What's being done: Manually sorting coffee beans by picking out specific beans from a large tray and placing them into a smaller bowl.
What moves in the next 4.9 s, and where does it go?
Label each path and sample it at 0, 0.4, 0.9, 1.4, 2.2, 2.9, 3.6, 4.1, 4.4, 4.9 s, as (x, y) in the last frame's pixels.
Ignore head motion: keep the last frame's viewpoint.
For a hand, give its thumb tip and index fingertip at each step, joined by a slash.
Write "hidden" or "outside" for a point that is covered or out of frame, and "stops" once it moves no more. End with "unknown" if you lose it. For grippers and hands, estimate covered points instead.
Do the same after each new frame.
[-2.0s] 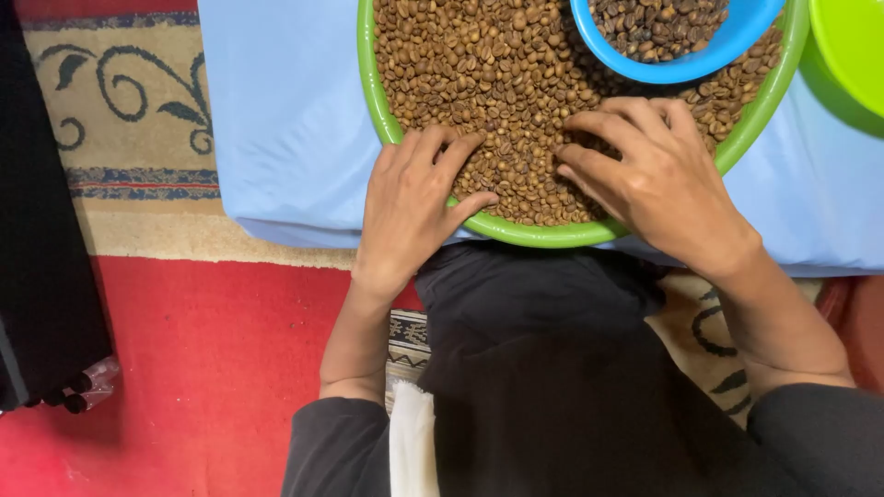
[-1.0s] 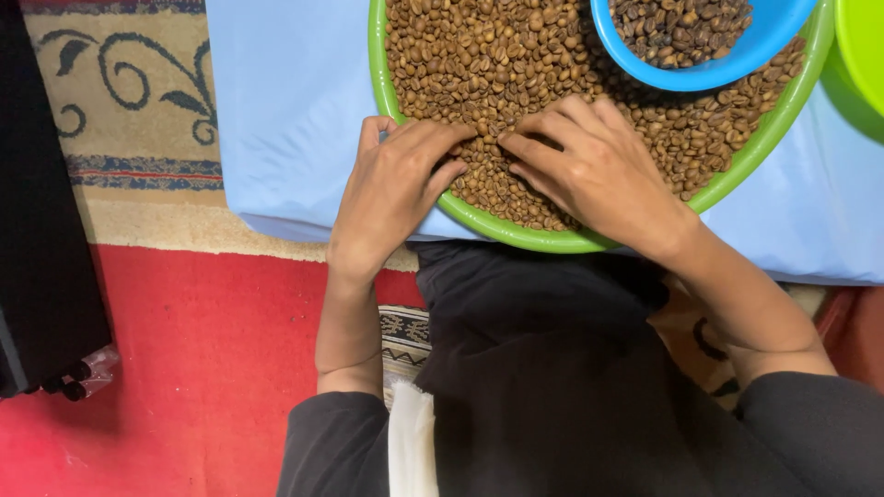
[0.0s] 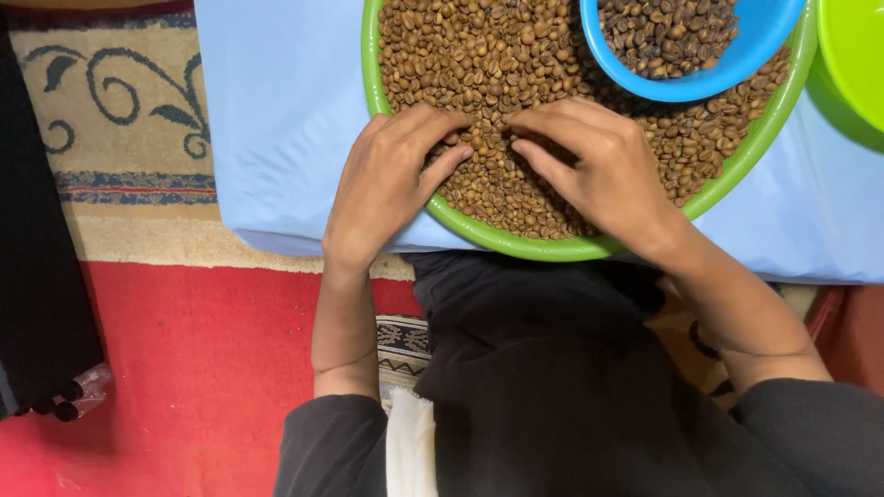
coffee bean: hidden (540, 159) (645, 73) (648, 90) hidden hidden hidden hidden hidden hidden
left hand: (468, 151)/(467, 118) (482, 136)/(475, 107) (515, 136)/(486, 52) (561, 195)/(554, 121) (455, 169)/(467, 127) (474, 144)/(471, 113) (443, 124)/(444, 89) (510, 150)/(511, 129) (499, 132)/(496, 114) (514, 110)/(513, 99)
right hand: (522, 150)/(514, 117) (545, 172)/(544, 138) (646, 86)/(661, 63) (652, 92)/(660, 83) (520, 187)/(519, 152) (525, 168)/(516, 137) (529, 185)/(510, 148) (538, 141)/(533, 121) (534, 120)/(528, 101) (530, 138)/(530, 129)

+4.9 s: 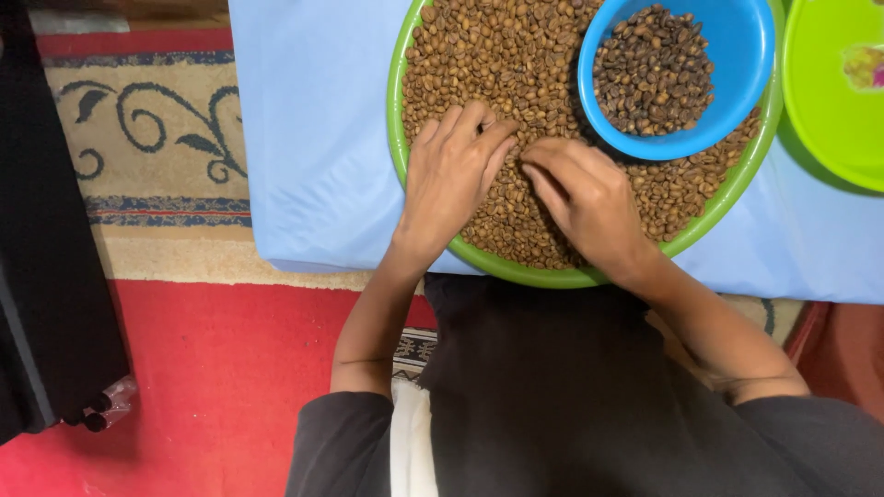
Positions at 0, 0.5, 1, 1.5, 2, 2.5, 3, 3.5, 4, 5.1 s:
left hand: (509, 139)/(508, 128) (492, 142)/(483, 101) (500, 168)/(502, 147) (487, 116)/(497, 94) (516, 146)/(517, 135) (524, 142)/(515, 121) (513, 164)/(504, 155) (501, 104)/(500, 97) (496, 101)/(493, 94) (533, 139)/(540, 126)
right hand: (524, 166)/(523, 158) (539, 176)/(555, 159) (531, 187)/(530, 175) (536, 162)/(524, 133) (542, 202)/(544, 186) (541, 206)/(543, 195) (544, 194)/(545, 184) (536, 143)/(537, 131) (539, 151)/(520, 130) (545, 175)/(551, 145)

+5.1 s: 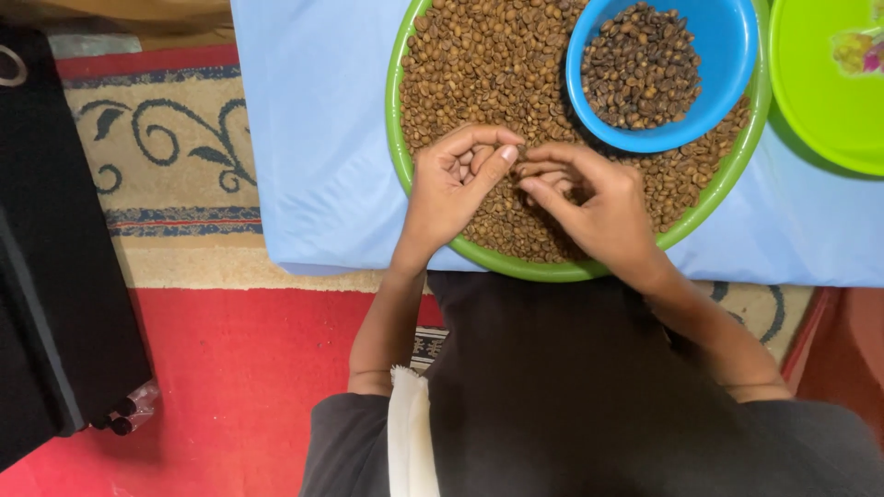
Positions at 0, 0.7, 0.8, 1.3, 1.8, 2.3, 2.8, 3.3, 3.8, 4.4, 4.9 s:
coffee bean: (521, 152) (594, 114) (592, 115) hidden hidden hidden hidden hidden hidden hidden hidden
coffee bean: hidden hidden hidden hidden (563, 168) (615, 108) hidden hidden hidden hidden hidden
coffee bean: hidden hidden hidden hidden hidden hidden hidden hidden (542, 153) (592, 119) hidden
left hand: (513, 149)/(520, 136) (482, 115)/(482, 100) (484, 107)/(483, 88) (485, 113)/(483, 104) (547, 175)/(548, 166) (466, 155)/(462, 138) (473, 127)/(471, 110) (481, 120)/(479, 106) (534, 160)/(540, 149) (458, 113)/(457, 97) (483, 104)/(478, 96)
right hand: (528, 182)/(533, 154) (597, 116)/(598, 101) (597, 121)/(594, 103) (627, 114)/(629, 91) (572, 185)/(571, 149) (623, 118)/(626, 94) (622, 108)/(628, 94) (610, 132)/(613, 117) (554, 163)/(544, 140) (594, 124)/(600, 111) (598, 132)/(602, 107)

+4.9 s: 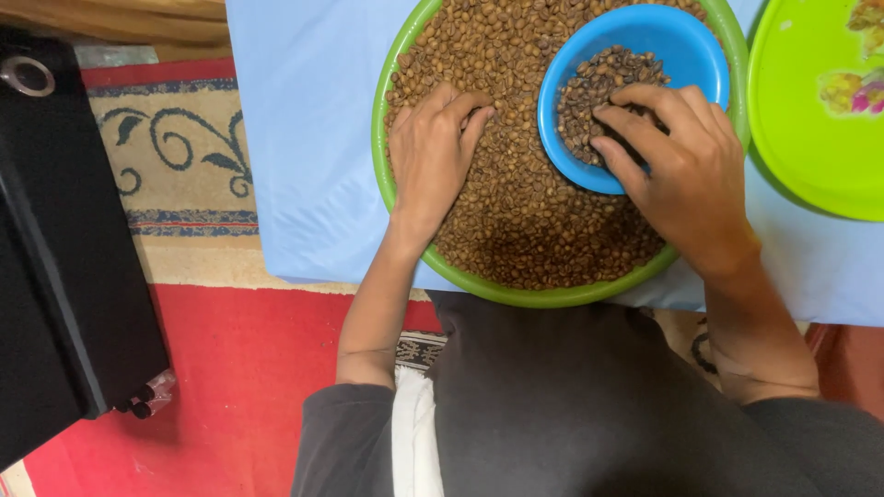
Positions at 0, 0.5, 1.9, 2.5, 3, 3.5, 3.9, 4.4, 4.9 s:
small blue plastic bowl: (634, 99) (634, 99) (634, 99) (634, 99) (634, 99) (634, 99) (634, 99) (649, 98) (665, 114)
coffee bean: hidden hidden hidden hidden hidden (540, 157) (576, 148) hidden hidden
left hand: (486, 112)/(482, 105) (529, 150)/(538, 138) (497, 132)/(493, 118) (495, 119)/(492, 108) (497, 119)/(493, 110) (523, 163)/(532, 152) (522, 160)/(523, 158) (492, 114)/(488, 95) (523, 138)/(513, 86)
right hand: (598, 139)/(602, 115) (558, 168)/(565, 143) (622, 137)/(624, 110) (621, 133)/(624, 109) (625, 133)/(628, 107) (560, 174)/(563, 151) (578, 155)/(588, 138) (574, 189)/(596, 139) (617, 209)/(627, 186)

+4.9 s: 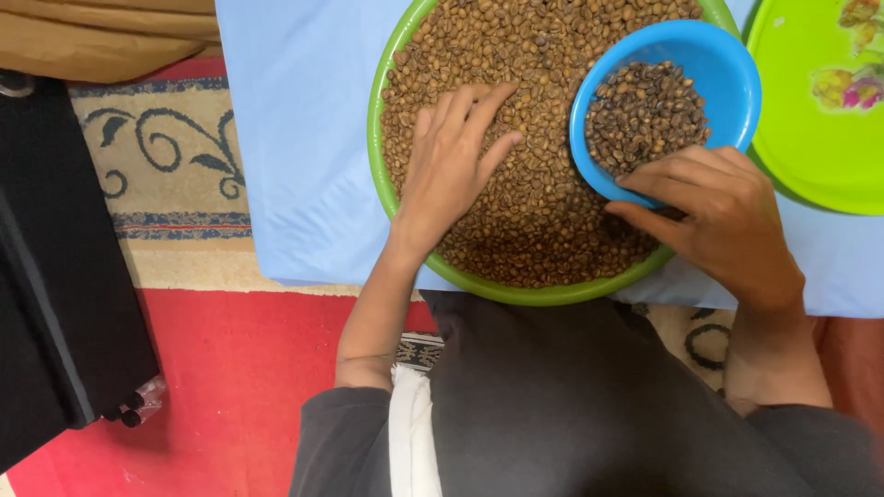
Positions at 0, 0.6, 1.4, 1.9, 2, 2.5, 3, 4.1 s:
small blue plastic bowl: (666, 113) (648, 130) stops
left hand: (519, 134)/(508, 80) (507, 204)/(501, 167) (472, 204)/(461, 161) (467, 206)/(463, 171) (472, 199)/(466, 166) (481, 180)/(477, 164) (527, 189)/(528, 170) (443, 152)/(434, 121)
right hand: (614, 208)/(625, 184) (644, 186)/(648, 163) (775, 125)/(780, 104) (604, 180)/(604, 161) (604, 177)/(605, 158) (608, 185)/(610, 165) (633, 178)/(638, 151) (610, 183)/(614, 161)

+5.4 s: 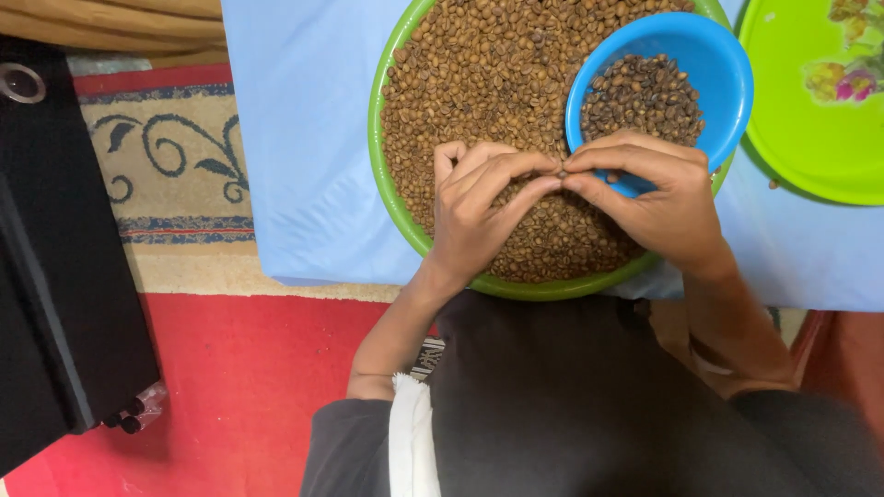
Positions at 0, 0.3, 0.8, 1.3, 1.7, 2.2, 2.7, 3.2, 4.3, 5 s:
coffee bean: (562, 174) (607, 147) hidden hidden hidden hidden hidden hidden hidden hidden
coffee bean: hidden hidden hidden hidden (582, 168) (622, 129) hidden hidden hidden hidden
coffee bean: hidden hidden hidden hidden hidden hidden hidden hidden (574, 182) (577, 200)
left hand: (559, 181)/(553, 169) (535, 172)/(525, 149) (478, 112)/(476, 102) (502, 116)/(501, 106) (577, 172)/(578, 161) (437, 134)/(436, 118) (460, 121)/(460, 105) (475, 120)/(466, 113) (572, 187)/(578, 170) (569, 210)/(568, 196)
right hand: (568, 185)/(572, 164) (609, 157)/(615, 131) (629, 140)/(631, 115) (629, 142)/(633, 118) (592, 174)/(585, 163) (634, 139)/(624, 119) (640, 140)/(638, 117) (651, 143)/(656, 113) (578, 184)/(577, 174) (581, 197)/(582, 192)

